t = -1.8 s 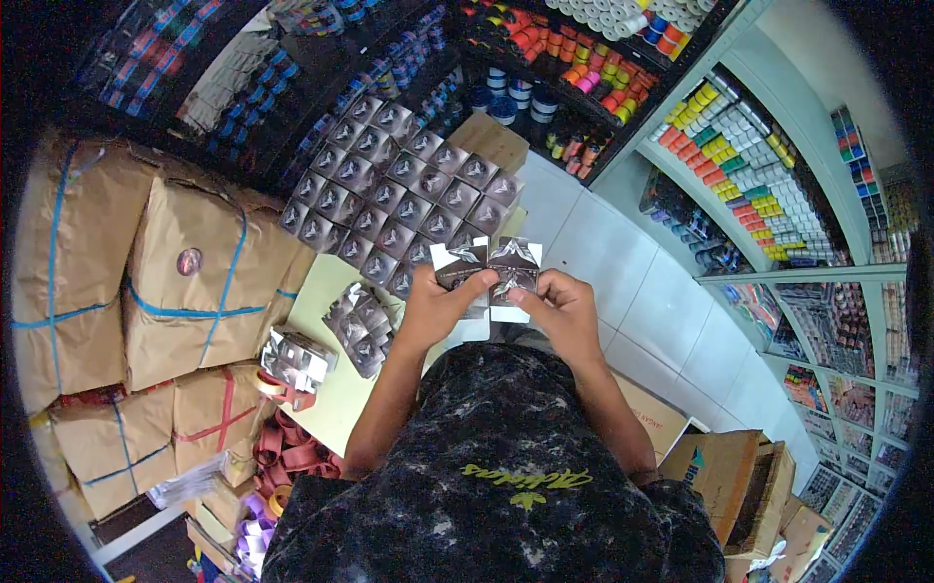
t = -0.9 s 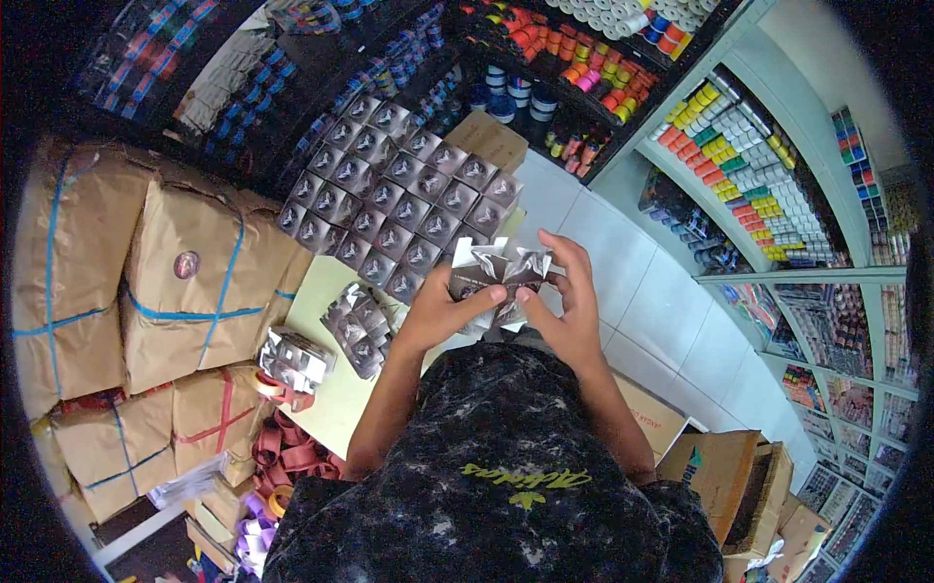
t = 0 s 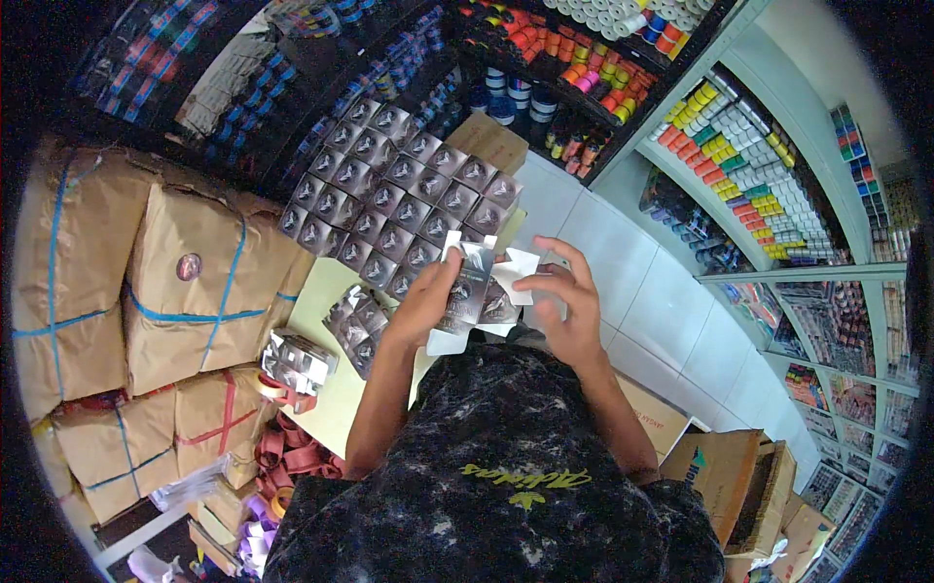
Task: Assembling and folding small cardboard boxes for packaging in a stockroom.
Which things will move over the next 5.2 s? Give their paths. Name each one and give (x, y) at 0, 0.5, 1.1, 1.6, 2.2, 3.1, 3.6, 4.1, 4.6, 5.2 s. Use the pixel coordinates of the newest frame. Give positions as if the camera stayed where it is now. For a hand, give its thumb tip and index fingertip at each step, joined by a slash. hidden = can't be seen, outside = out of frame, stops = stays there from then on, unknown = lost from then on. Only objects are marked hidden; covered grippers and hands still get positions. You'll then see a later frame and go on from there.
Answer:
small silver-brown printed folding box with white interior: (480, 286) (484, 290) (485, 283) (481, 288) (484, 287) (488, 268) (500, 293) (500, 294) (498, 304) (500, 312)
left hand: (457, 247)/(491, 262) (447, 244)/(487, 269) (488, 305)/(485, 278) (485, 308)/(481, 282) (494, 303)/(490, 279) (507, 299)/(475, 230) (500, 332)/(491, 249) (495, 341)/(499, 268) (494, 345)/(494, 268) (484, 348)/(489, 284)
right hand: (521, 304)/(523, 286) (518, 294)/(524, 279) (544, 268)/(539, 272) (530, 286)/(529, 272) (529, 300)/(531, 289) (530, 288)/(531, 281) (541, 272)/(537, 255) (540, 268)/(551, 253) (528, 293)/(532, 279) (540, 302)/(530, 265)

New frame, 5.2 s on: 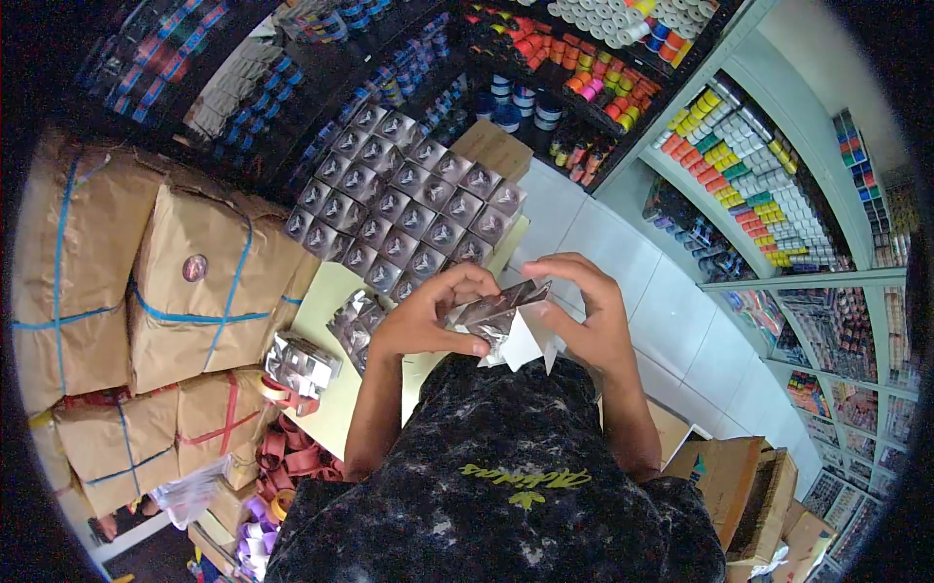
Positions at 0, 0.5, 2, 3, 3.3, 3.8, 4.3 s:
small silver-brown printed folding box with white interior: (504, 318) (499, 329) (500, 313) (504, 257) (490, 226) (482, 239) (480, 266)
left hand: (487, 353)/(492, 291) (473, 341)/(490, 308) (482, 297)/(482, 275) (482, 256)/(472, 235) (476, 236)/(453, 217) (451, 220)/(480, 221) (476, 253)/(470, 243)
right hand: (542, 308)/(533, 272) (529, 292)/(532, 274) (530, 297)/(529, 288) (549, 234)/(552, 209) (515, 258)/(521, 218) (522, 253)/(519, 234) (528, 256)/(533, 244)

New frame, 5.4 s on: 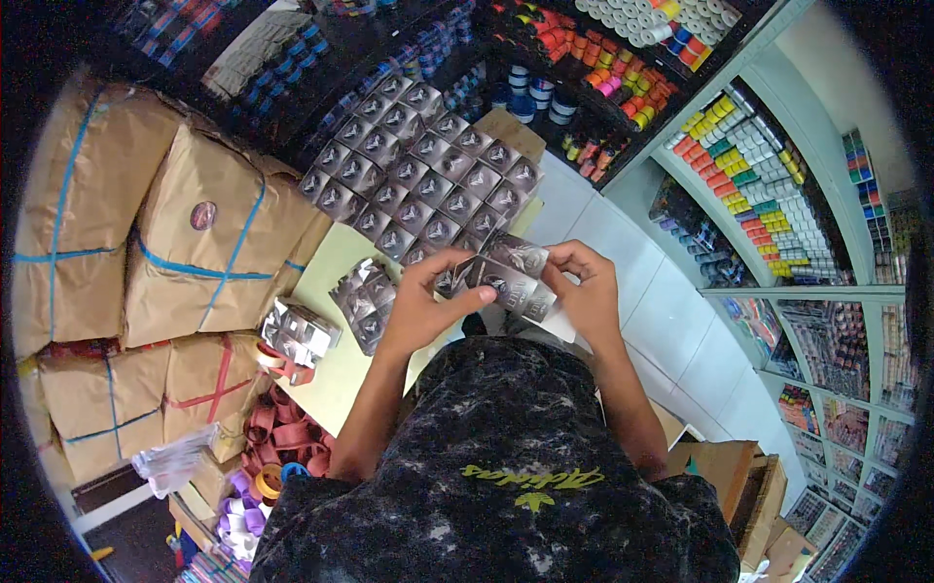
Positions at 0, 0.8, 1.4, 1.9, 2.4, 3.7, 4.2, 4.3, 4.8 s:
small silver-brown printed folding box with white interior: (501, 278) (490, 274) (475, 257) (477, 231) (469, 204) (485, 203) (491, 210) (490, 211) (498, 237)
left hand: (490, 291)/(479, 262) (491, 274)/(486, 262) (494, 273)/(476, 241) (472, 234)/(461, 225) (458, 232)/(447, 205) (498, 264)/(448, 195) (503, 261)/(460, 197) (497, 255)/(461, 198) (492, 252)/(477, 215)
right hand: (540, 265)/(541, 256) (515, 295)/(516, 290) (530, 273)/(518, 260) (524, 261)/(522, 228) (505, 272)/(499, 218) (554, 223)/(582, 207) (574, 224)/(584, 216) (569, 227)/(580, 219) (545, 243)/(559, 202)

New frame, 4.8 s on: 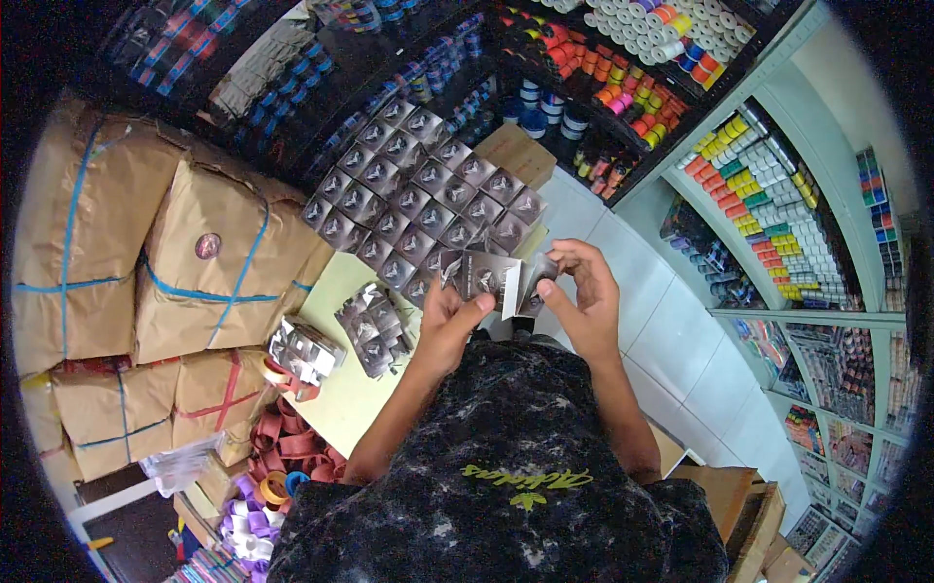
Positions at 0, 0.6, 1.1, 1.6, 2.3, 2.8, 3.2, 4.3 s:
small silver-brown printed folding box with white interior: (492, 280) (513, 277) (549, 290) (519, 323) (472, 279) (482, 297) (501, 293) (500, 312)
left hand: (485, 296)/(472, 255) (445, 260)/(473, 261) (483, 297)/(486, 257) (513, 337)/(527, 261) (498, 326)/(467, 240) (494, 326)/(473, 254) (440, 297)/(445, 245) (452, 295)/(500, 290)
right hand: (539, 286)/(556, 244) (529, 305)/(539, 246) (552, 294)/(557, 250) (539, 283)/(505, 285) (533, 288)/(520, 238) (502, 334)/(505, 265) (519, 315)/(526, 274) (521, 338)/(519, 295)

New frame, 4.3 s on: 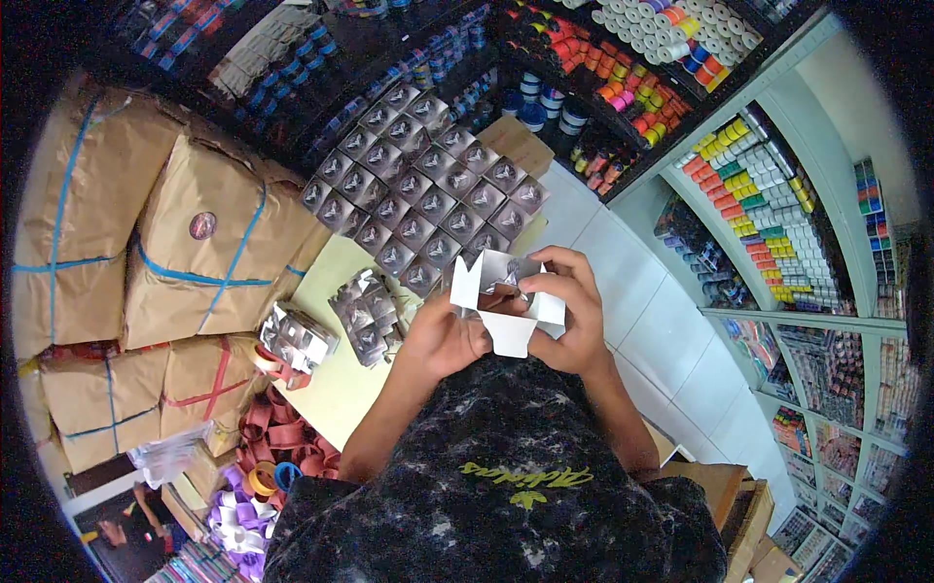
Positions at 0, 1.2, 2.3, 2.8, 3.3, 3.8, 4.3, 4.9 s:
small silver-brown printed folding box with white interior: (505, 299) (491, 282) (496, 284) (503, 288) (499, 280) stops
left hand: (456, 281)/(504, 278) (496, 291)/(496, 258) (488, 293)/(500, 261) (504, 303)/(511, 269) (502, 300)/(502, 268) (504, 300)/(503, 266) (510, 295)/(508, 280) (520, 305)/(518, 290)
right hand: (526, 325)/(526, 282) (537, 272)/(547, 254) (547, 301)/(539, 280) (537, 299)/(549, 273) (530, 297)/(545, 267) (531, 292)/(551, 260) (534, 284)/(551, 258) (543, 271)/(552, 268)

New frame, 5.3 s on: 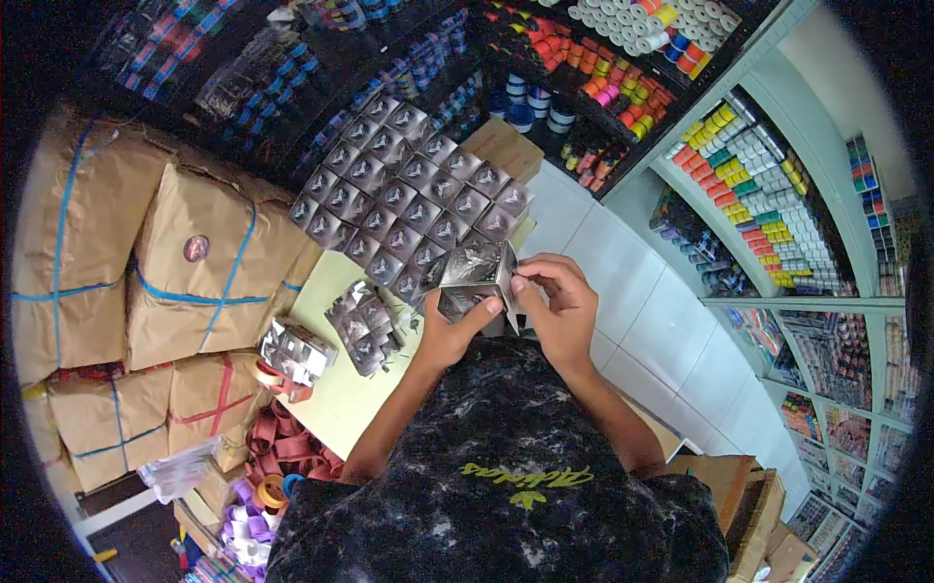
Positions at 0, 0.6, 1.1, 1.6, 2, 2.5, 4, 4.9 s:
small silver-brown printed folding box with white interior: (479, 281) (479, 284) (474, 287) (476, 294) (477, 296) (478, 299) stops
left hand: (496, 302)/(494, 289) (488, 298)/(485, 269) (471, 291)/(478, 267) (469, 299)/(480, 272) (468, 306)/(482, 279) (472, 309)/(484, 279) (462, 317)/(486, 289) (464, 312)/(490, 290)
right hand: (518, 282)/(523, 264) (514, 285)/(522, 273) (533, 295)/(516, 272) (524, 303)/(516, 280) (521, 310)/(515, 292) (520, 312)/(518, 296) (506, 319)/(511, 281) (511, 305)/(514, 275)

